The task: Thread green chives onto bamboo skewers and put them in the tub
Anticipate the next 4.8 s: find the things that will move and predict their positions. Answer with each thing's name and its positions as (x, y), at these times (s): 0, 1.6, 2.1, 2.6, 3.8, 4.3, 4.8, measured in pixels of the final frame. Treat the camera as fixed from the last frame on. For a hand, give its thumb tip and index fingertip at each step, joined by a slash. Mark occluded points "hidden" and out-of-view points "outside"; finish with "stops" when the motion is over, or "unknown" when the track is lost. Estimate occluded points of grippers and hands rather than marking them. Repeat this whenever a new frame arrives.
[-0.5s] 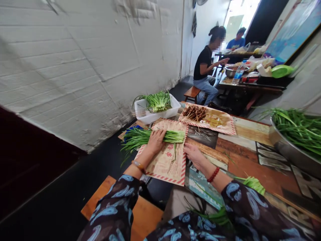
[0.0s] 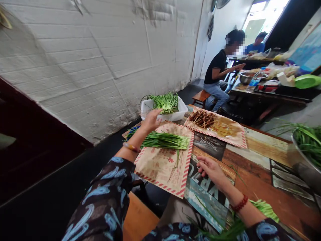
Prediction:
large bunch of skewered chives: (165, 102) (165, 102) (164, 101) (165, 103) (162, 98) (169, 91) (196, 166)
right hand: (198, 162)/(196, 158) outside (280, 181)/(277, 177) (240, 159)/(236, 157) (187, 114)/(185, 118) unknown

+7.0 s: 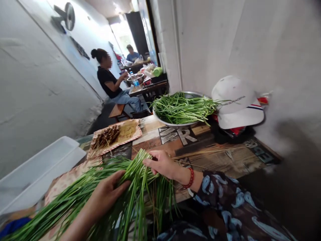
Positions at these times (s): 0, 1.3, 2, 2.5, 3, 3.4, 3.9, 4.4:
single bamboo skewer of chives: (140, 184) (162, 190) (163, 188) (156, 189) (148, 195) (153, 189) (153, 186) (138, 188)
few loose chive stalks: hidden (189, 113) (187, 109) (173, 55) (96, 148) (100, 164) (111, 161) (130, 156)
right hand: (142, 163)/(149, 166) (151, 161)/(156, 164) (151, 161)/(156, 164) (152, 162)/(156, 165) (153, 165)/(157, 169) (152, 167)/(157, 169) (151, 168)/(156, 171) (153, 162)/(158, 165)

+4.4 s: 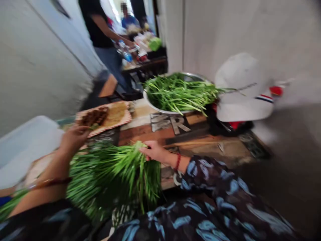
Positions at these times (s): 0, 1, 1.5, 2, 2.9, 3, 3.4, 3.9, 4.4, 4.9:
single bamboo skewer of chives: (128, 171) (173, 160) stops
few loose chive stalks: (118, 141) (167, 135) (170, 134) (170, 134) (170, 135) (170, 135) (171, 136) (175, 137) (172, 135) (174, 135)
right hand: (141, 151)/(146, 154) (183, 143)/(184, 146) (182, 143)/(186, 147) (182, 144)/(185, 148) (182, 144)/(186, 148) (182, 144)/(186, 148) (182, 144)/(186, 149) (182, 144)/(183, 147) stops

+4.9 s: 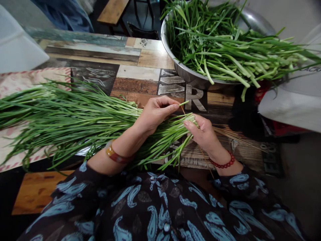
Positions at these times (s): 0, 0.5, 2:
few loose chive stalks: (179, 105) (178, 106) (182, 115)
left hand: (183, 107)/(180, 109) (182, 107)/(179, 110) (187, 120)/(184, 119)

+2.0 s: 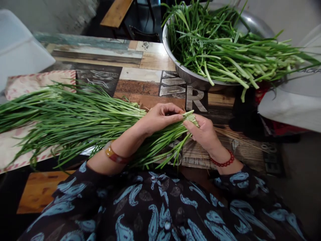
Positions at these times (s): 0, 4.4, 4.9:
small bunch of skewered chives: (28, 107) (24, 126) (5, 117)
single bamboo skewer of chives: (166, 139) (14, 122) outside
left hand: (188, 119)/(186, 118) (48, 122)/(46, 98) (14, 113)/(4, 85)
right hand: (183, 122)/(183, 125) (44, 118)/(44, 109) (53, 121)/(50, 112)

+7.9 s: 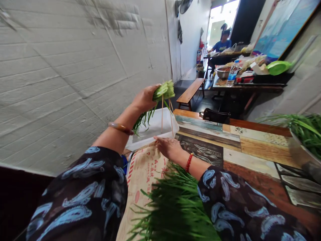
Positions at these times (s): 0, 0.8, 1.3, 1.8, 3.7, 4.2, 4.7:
small bunch of skewered chives: (150, 102) (83, 115) (95, 127) (92, 128) (152, 122) (171, 128) (164, 137)
single bamboo skewer of chives: (152, 100) (86, 111) (97, 124) (95, 124) (153, 120) (172, 126) (166, 134)
white plastic tub: (153, 129) hidden hidden (158, 120) (163, 125) (168, 127) (168, 127)
left hand: (156, 100)/(162, 85) (95, 109)/(92, 84) (102, 119)/(100, 99) (99, 119)/(95, 100) (170, 118)/(172, 107) (172, 129)/(174, 124) (141, 160)/(138, 149)

